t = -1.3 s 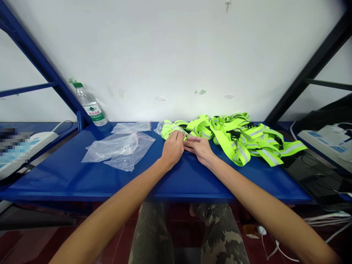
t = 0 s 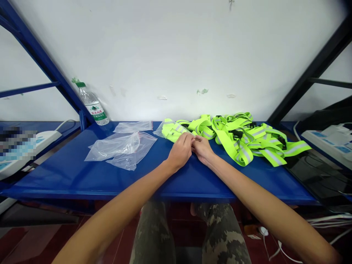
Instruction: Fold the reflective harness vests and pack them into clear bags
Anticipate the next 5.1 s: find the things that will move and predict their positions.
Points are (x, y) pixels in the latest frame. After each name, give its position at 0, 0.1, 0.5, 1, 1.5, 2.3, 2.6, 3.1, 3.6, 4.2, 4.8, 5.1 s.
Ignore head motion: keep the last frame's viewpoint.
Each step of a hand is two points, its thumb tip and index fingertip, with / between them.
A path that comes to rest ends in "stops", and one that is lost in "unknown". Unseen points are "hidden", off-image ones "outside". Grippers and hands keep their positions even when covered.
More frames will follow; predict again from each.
folded reflective vest in clear zip bag: (177, 132) (177, 131) (178, 131) (183, 131) (180, 130) (180, 133) (181, 133) (178, 132) (184, 133) (182, 132) stops
left hand: (193, 140)/(195, 140) (194, 140)/(196, 141) (198, 143)/(199, 141) (174, 121)/(176, 124) (184, 125)/(184, 123) (187, 132)/(188, 130) (190, 134)/(190, 132) (184, 133)/(184, 128) (189, 138)/(192, 137) (188, 145)/(188, 140) (187, 146)/(185, 141) (186, 148)/(184, 142)
right hand: (186, 141)/(191, 140) (186, 141)/(192, 140) (190, 139)/(193, 138) (190, 136)/(194, 132) (186, 136)/(190, 135) (188, 135)/(194, 138) (191, 136)/(193, 137) (196, 130)/(196, 131) (195, 131)/(199, 134) (195, 137)/(196, 135) (198, 133)/(198, 134) (194, 136)/(195, 138)

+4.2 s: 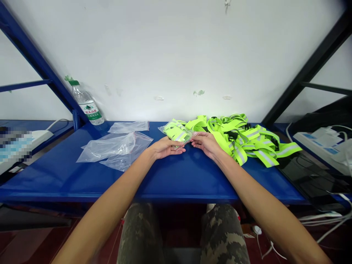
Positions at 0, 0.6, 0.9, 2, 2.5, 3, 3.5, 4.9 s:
left hand: (184, 146)/(184, 141) (182, 147)/(181, 142) (182, 150)/(180, 143) (181, 149)/(179, 140) (183, 148)/(180, 139) (186, 146)/(179, 134) stops
right hand: (191, 138)/(192, 136) (194, 134)/(194, 135) (190, 137)/(191, 139) (185, 143)/(185, 145) (183, 145)/(183, 146) (182, 145)/(184, 147) (184, 142)/(183, 146) (188, 138)/(188, 141)

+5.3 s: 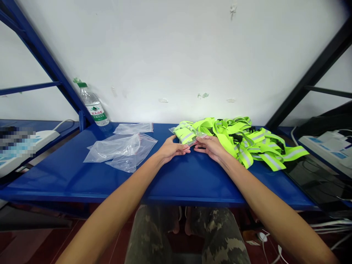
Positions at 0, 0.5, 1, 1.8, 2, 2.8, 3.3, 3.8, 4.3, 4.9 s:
folded reflective vest in clear zip bag: (186, 134) (186, 135) (190, 135) (206, 129) (208, 129) (201, 133) (193, 129) (185, 116) (186, 119) (185, 120)
neon reflective harness vest with black buckles: hidden hidden hidden hidden hidden hidden hidden (209, 128) (212, 126) (204, 134)
left hand: (191, 147)/(184, 137) (191, 149)/(185, 138) (191, 149)/(185, 138) (195, 153)/(188, 134) (194, 153)/(189, 132) (194, 161)/(190, 132) (185, 140)/(182, 126) (181, 125)/(178, 117) (183, 129)/(179, 119) (192, 131)/(188, 127)
right hand: (195, 139)/(195, 141) (194, 140)/(194, 142) (192, 140)/(193, 144) (195, 144)/(195, 150) (194, 145)/(194, 151) (195, 140)/(196, 146) (196, 133)/(193, 136) (202, 138)/(200, 134) (216, 126)/(219, 122) (200, 138)/(199, 133)

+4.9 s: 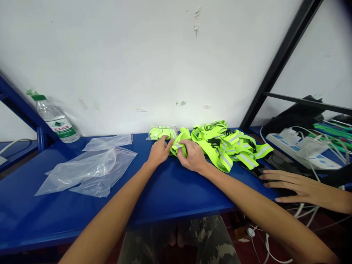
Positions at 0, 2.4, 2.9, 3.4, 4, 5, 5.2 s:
neon reflective harness vest with black buckles: (184, 143) (178, 149) (178, 150) (173, 148) (179, 152) (181, 146) (181, 140)
left hand: (173, 141)/(169, 137) (171, 132)/(170, 134) (176, 142)/(170, 125) (152, 130)/(152, 126) (180, 150)/(176, 143) unknown
right hand: (180, 149)/(179, 144) (175, 148)/(177, 143) (182, 142)/(178, 139) (181, 150)/(180, 144) (192, 139)/(188, 136) (216, 118)/(216, 115) (233, 105)/(228, 106)

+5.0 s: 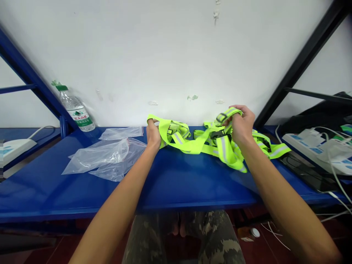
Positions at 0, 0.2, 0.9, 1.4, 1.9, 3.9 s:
neon reflective harness vest with black buckles: (191, 139) (192, 133) (190, 150) (191, 142) (179, 141) (176, 133)
right hand: (230, 112)/(230, 110) (250, 99)/(244, 100) (204, 120)/(206, 118) (200, 134)/(201, 121) (186, 131)/(186, 132) (178, 142)/(172, 135)

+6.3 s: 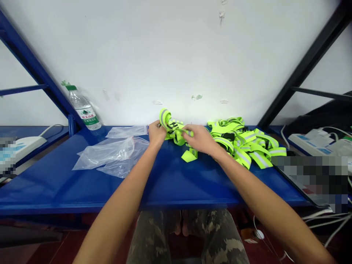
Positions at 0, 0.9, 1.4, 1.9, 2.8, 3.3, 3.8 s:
neon reflective harness vest with black buckles: (177, 132) (199, 129) (184, 139) (176, 139) (201, 136) (187, 135) (184, 131)
right hand: (183, 134)/(180, 133) (208, 99)/(208, 80) (213, 132)/(204, 124) (212, 142)/(213, 143) (198, 87)/(194, 79) (194, 134)/(192, 132) unknown

